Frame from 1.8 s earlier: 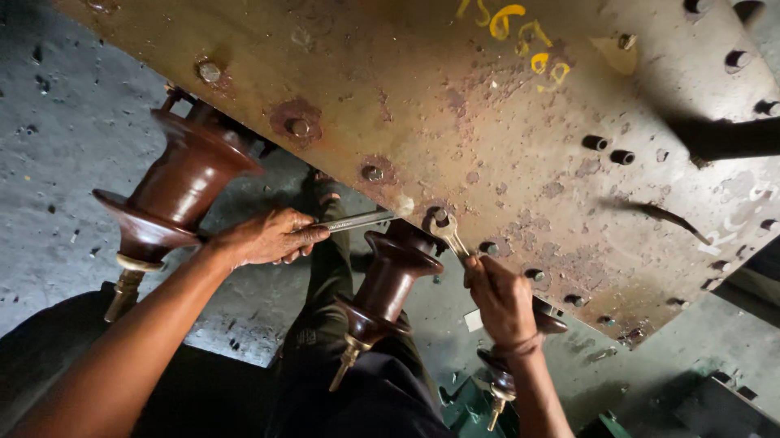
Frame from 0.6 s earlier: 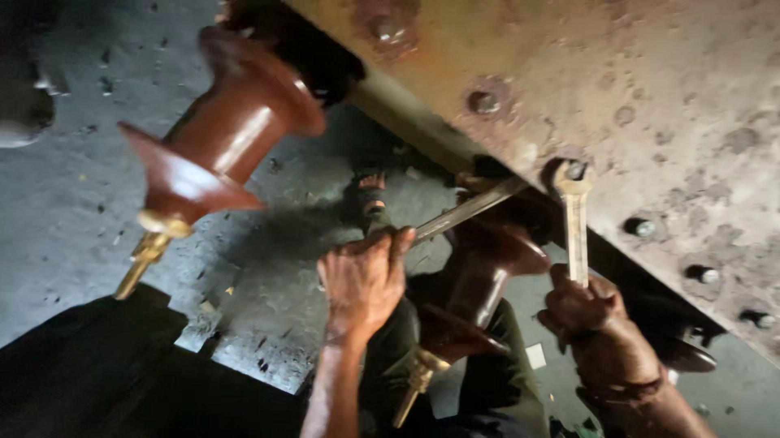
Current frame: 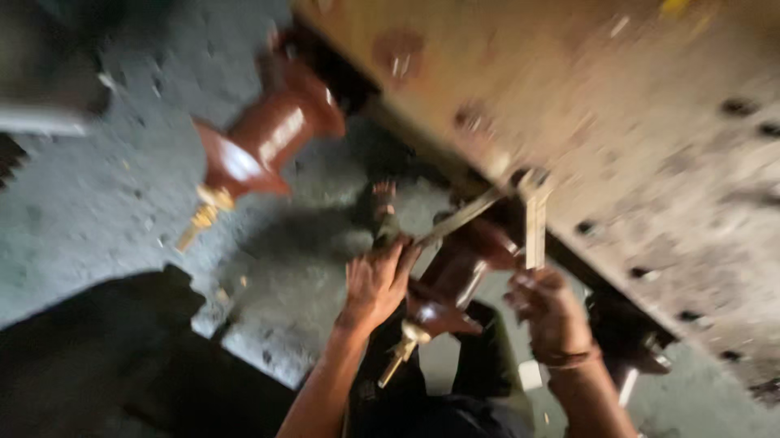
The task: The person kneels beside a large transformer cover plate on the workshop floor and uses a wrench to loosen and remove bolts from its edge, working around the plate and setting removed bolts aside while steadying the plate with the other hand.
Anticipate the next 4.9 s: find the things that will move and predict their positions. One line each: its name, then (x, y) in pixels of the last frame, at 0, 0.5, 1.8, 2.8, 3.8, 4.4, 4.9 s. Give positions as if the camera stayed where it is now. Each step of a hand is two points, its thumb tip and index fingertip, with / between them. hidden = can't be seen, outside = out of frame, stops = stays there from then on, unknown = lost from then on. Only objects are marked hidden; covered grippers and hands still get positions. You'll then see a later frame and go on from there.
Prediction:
long double-ended ring spanner: (429, 238) (356, 255) (386, 193) (393, 192) (407, 151) (403, 166) (512, 325)
short open-ended wrench: (535, 249) (488, 284) (561, 303) (538, 236) (529, 160) (526, 182) (464, 276)
left hand: (414, 253)/(409, 241) (347, 295)/(344, 283) (401, 190)/(383, 187) (413, 183)/(396, 175) (417, 146)/(381, 149) (407, 168)/(375, 174) (442, 344)/(436, 337)
right hand: (525, 277)/(520, 276) (482, 301)/(480, 286) (563, 309)/(548, 326) (544, 241)/(536, 269) (514, 170)/(521, 147) (525, 186)/(515, 209) (477, 304)/(461, 307)

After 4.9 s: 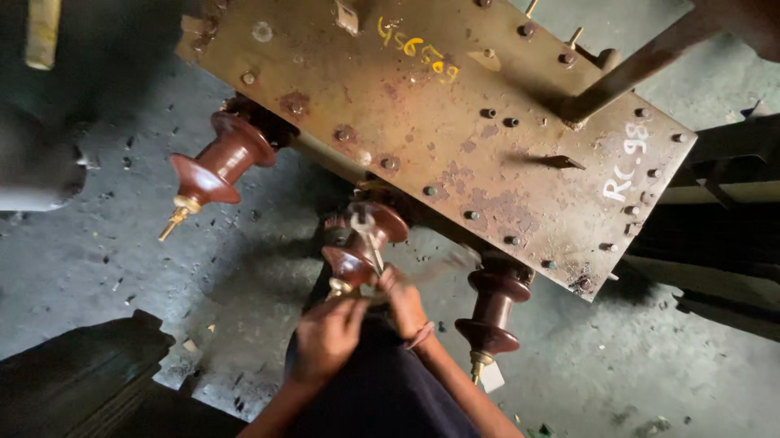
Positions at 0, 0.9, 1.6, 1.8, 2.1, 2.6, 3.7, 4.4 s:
long double-ended ring spanner: (408, 282) (571, 375) (530, 345) (527, 346) (504, 329) (500, 312) (451, 268) (465, 262)
short open-ended wrench: (377, 259) hidden (448, 253) (424, 267) (424, 257) (431, 254) (420, 269) hidden
left hand: (360, 303)/(357, 302) (425, 180)/(435, 176) (436, 217)/(441, 215) (427, 231)/(436, 238) (427, 229)/(417, 227) (430, 217)/(434, 213) (429, 202)/(426, 217) (411, 211)/(410, 214)
right hand: (386, 276)/(381, 285) (623, 370)/(568, 364) (545, 316)/(526, 339) (539, 320)/(521, 347) (507, 319)/(493, 327) (501, 303)/(501, 301) (474, 227)/(487, 243) (441, 241)/(458, 260)

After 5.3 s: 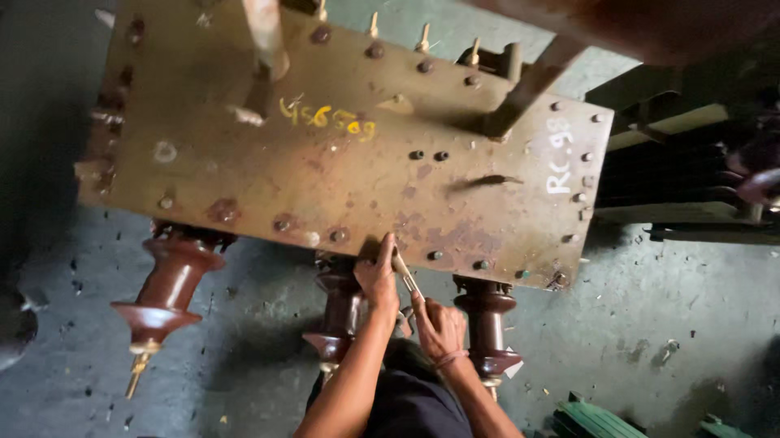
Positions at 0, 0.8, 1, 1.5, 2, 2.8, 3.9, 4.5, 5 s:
long double-ended ring spanner: (420, 304) (427, 295) (465, 235) (466, 223) (472, 219) (472, 218) (456, 238) (458, 240) (441, 215)
short open-ended wrench: (399, 304) (397, 294) (393, 293) (394, 292) (395, 286) hidden hidden hidden (376, 275)
left hand: (386, 241)/(388, 250) (387, 232)/(383, 244) (390, 232)/(373, 237) (392, 231)/(383, 234) (397, 223)/(394, 236) (391, 215)/(390, 227) (383, 223)/(375, 226) (377, 234)/(371, 237) (369, 211)/(358, 211)
right hand: (423, 283)/(426, 290) (417, 278)/(431, 281) (437, 250)/(460, 257) (444, 237)/(469, 244) (446, 229)/(462, 229) (459, 230)/(472, 227) (450, 249)/(473, 247) (444, 251)/(464, 244) (442, 223)/(464, 210)

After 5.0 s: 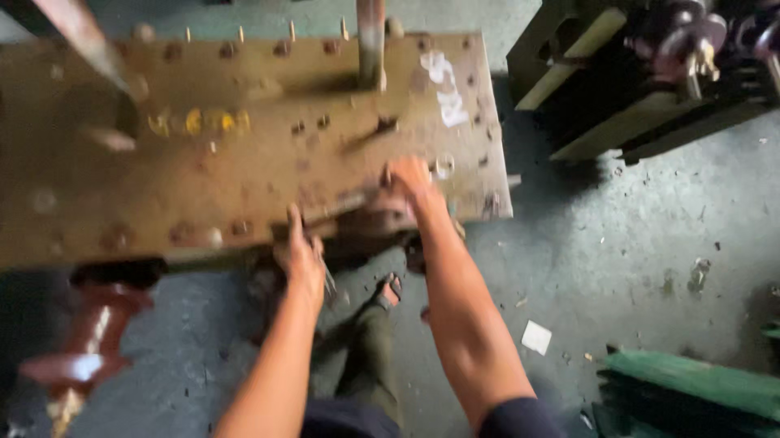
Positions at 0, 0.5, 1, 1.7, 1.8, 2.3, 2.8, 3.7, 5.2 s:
long double-ended ring spanner: (372, 195) (380, 261) (375, 209) (333, 203) (333, 199) (454, 198) (428, 175) (429, 175) (414, 279)
short open-ended wrench: (325, 273) (325, 277) (373, 300) (396, 292) (399, 291) (370, 277) (362, 264) (352, 254) (404, 259)
left hand: (293, 210)/(288, 216) (291, 221)/(299, 232) (353, 255)/(357, 248) (365, 241)/(371, 240) (368, 246)/(374, 248) (372, 255)/(372, 250) (362, 246)/(359, 245) (352, 232)/(353, 231) (383, 233)/(381, 230)
right hand: (374, 201)/(393, 183) (358, 276)/(397, 282) (361, 220)/(391, 228) (331, 214)/(356, 218) (329, 210)/(355, 215) (442, 197)/(476, 202) (421, 183)/(443, 167) (410, 188)/(429, 180) (412, 274)/(415, 295)

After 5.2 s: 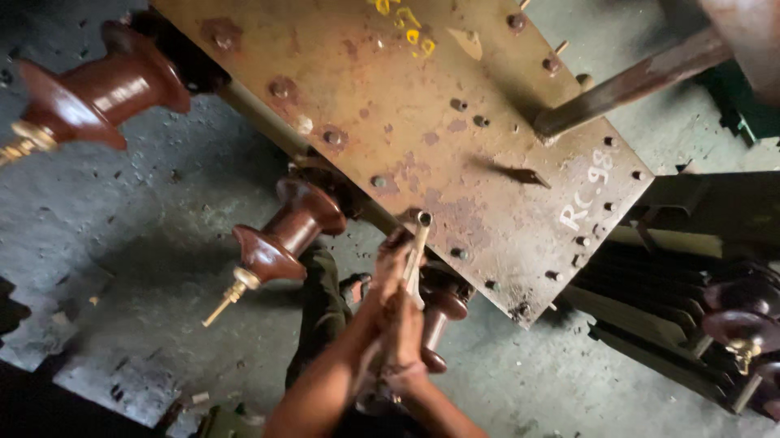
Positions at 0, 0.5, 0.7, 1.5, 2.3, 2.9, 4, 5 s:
long double-ended ring spanner: (406, 298) (504, 235) (505, 215) (502, 251) (487, 297) (500, 249) (380, 301) (409, 294)
short open-ended wrench: (412, 274) (387, 228) (384, 227) (389, 232) (393, 258) (386, 236) (416, 274) (391, 241)
left hand: (418, 239)/(418, 234) (403, 217)/(404, 220) (408, 212)/(406, 221) (402, 213)/(402, 213) (404, 236)/(406, 235) (402, 226)/(404, 230) (406, 249)/(409, 238) (409, 240)/(409, 232)
right hand: (409, 293)/(395, 310) (485, 238)/(511, 241) (486, 216)/(516, 217) (488, 247)/(495, 243) (485, 285)/(467, 300) (474, 242)/(493, 258) (398, 285)/(411, 276) (418, 302)/(411, 302)

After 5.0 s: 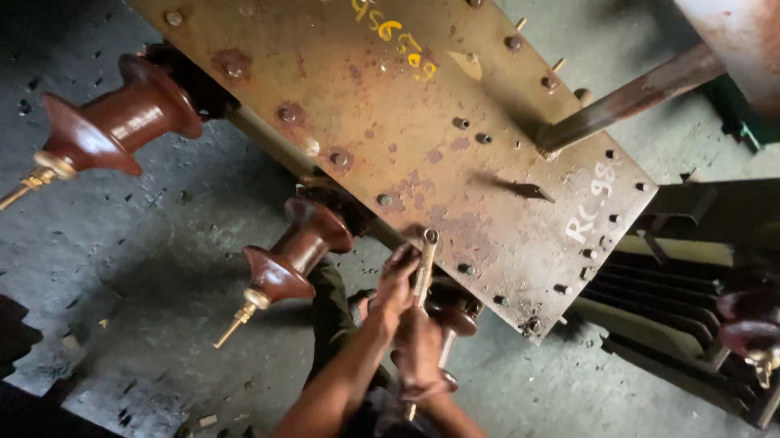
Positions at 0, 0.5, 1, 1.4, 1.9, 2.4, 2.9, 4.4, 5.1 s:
long double-ended ring spanner: (417, 310) (517, 236) (404, 319) (512, 263) (515, 251) (449, 315) (516, 225) (434, 318) (504, 257)
short open-ended wrench: (397, 257) (385, 243) (426, 293) (389, 249) (384, 245) (408, 280) (377, 244) (411, 280) (387, 257)
left hand: (415, 256)/(415, 248) (411, 229)/(407, 240) (418, 260)/(416, 245) (404, 241)/(405, 244) (401, 235)/(401, 239) (416, 256)/(417, 244) (404, 234)/(404, 243) (414, 255)/(415, 256) (402, 246)/(405, 249)
right hand: (426, 318)/(419, 319) (484, 239)/(514, 242) (425, 301)/(415, 310) (493, 263)/(507, 266) (490, 248)/(521, 261) (455, 300)/(438, 323) (485, 240)/(514, 235) (437, 296)/(440, 298) (490, 263)/(503, 266)

